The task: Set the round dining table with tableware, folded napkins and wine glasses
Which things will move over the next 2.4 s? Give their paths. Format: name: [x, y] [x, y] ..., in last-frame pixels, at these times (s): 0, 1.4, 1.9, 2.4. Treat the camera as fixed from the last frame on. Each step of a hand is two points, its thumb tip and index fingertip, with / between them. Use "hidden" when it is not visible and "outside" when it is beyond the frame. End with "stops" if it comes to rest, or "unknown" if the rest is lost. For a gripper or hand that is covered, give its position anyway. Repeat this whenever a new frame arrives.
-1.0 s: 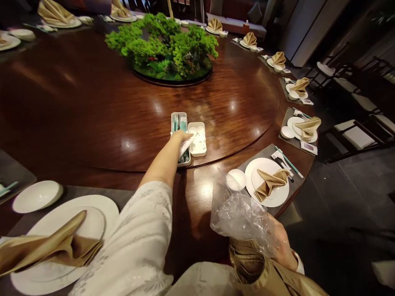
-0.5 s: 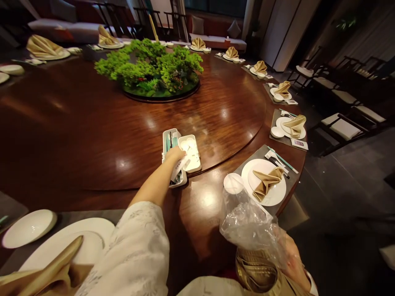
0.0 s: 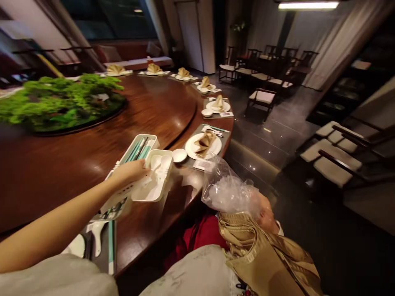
long white tray of teal chopsticks: [131, 164] outside outside outside
small white tray of spoons: [152, 175] outside outside outside
crumpled clear plastic bag: [227, 191] hidden outside outside
stack of gold cloth napkins: [262, 255] hidden outside outside
left hand: [150, 170]/[144, 170] outside outside outside

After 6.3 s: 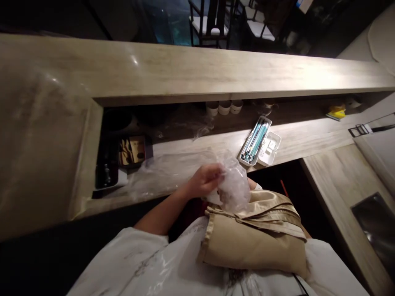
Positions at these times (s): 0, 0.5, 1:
crumpled clear plastic bag: [233, 183] [230, 160] [232, 143]
left hand: [227, 178]/[221, 181] [231, 173]/[218, 177] [233, 165]/[219, 173]

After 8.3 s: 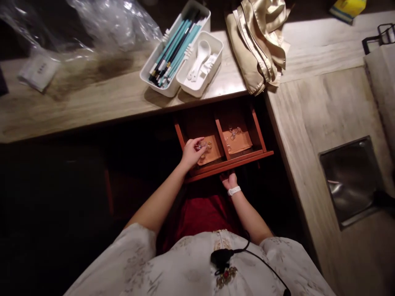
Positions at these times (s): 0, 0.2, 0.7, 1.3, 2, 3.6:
long white tray of teal chopsticks: [175, 48] [175, 48] [175, 48] [175, 48] [175, 48] [176, 92]
tiny clear liquor glass: [203, 146] [210, 150] [211, 156] hidden hidden hidden
wooden drawer with small glasses: [221, 144] [220, 141] [221, 143] [231, 133] hidden hidden
left hand: [205, 147]/[203, 140] [214, 151]/[213, 147] [217, 165]/[217, 165] [181, 137]/[179, 135] [149, 138]/[147, 137] [166, 198]/[162, 204]
right hand: [230, 166]/[228, 169] [229, 172]/[228, 176] [230, 178]/[231, 177] [234, 153]/[234, 149] [226, 117]/[222, 116] [200, 134]/[203, 113]

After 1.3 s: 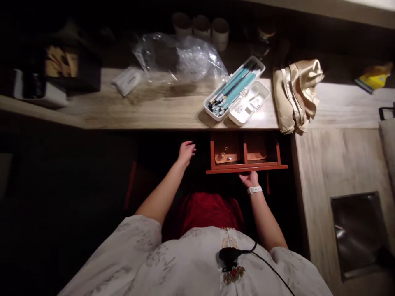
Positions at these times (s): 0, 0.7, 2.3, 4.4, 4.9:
long white tray of teal chopsticks: [234, 88] [234, 88] [221, 118] [165, 167] [156, 162]
small white tray of spoons: [249, 103] [249, 103] [249, 103] [248, 109] [214, 157]
left hand: [201, 147]/[199, 145] [172, 141]/[171, 140] [172, 201]/[167, 207] [159, 172]/[157, 171] [220, 151]/[216, 151]
right hand: [244, 172]/[245, 168] [245, 138]/[241, 137] [223, 151]/[229, 133] [254, 120]/[252, 120] [228, 166]/[226, 158]

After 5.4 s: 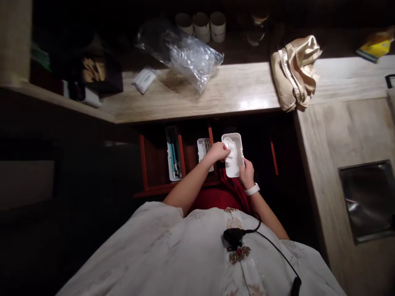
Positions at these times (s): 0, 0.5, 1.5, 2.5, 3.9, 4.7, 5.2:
small white tray of spoons: [233, 155] [243, 162] [215, 162] [196, 151] [197, 145] [204, 141] [205, 136]
left hand: [225, 152]/[225, 156] [205, 151]/[204, 150] [204, 143]/[206, 143] [198, 140]/[196, 142] [194, 137]/[196, 136] [180, 205]/[176, 213] [178, 209]/[180, 213]
right hand: [242, 165]/[240, 158] [252, 173]/[250, 167] [229, 172]/[226, 161] [209, 161]/[206, 153] [207, 157]/[205, 148] [213, 149]/[210, 144] [207, 140]/[211, 141]

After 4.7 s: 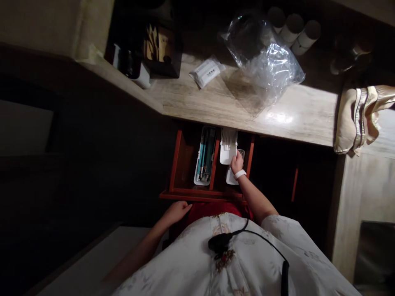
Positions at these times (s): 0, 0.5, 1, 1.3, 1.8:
left hand: [191, 206]/[186, 213] [187, 209]/[187, 212] [193, 201]/[189, 209] [192, 197]/[188, 206] [194, 175]/[191, 184]
right hand: [235, 157]/[232, 150] [230, 144]/[232, 146] [230, 147]/[231, 151] [230, 154]/[229, 153] [238, 164]/[235, 159]

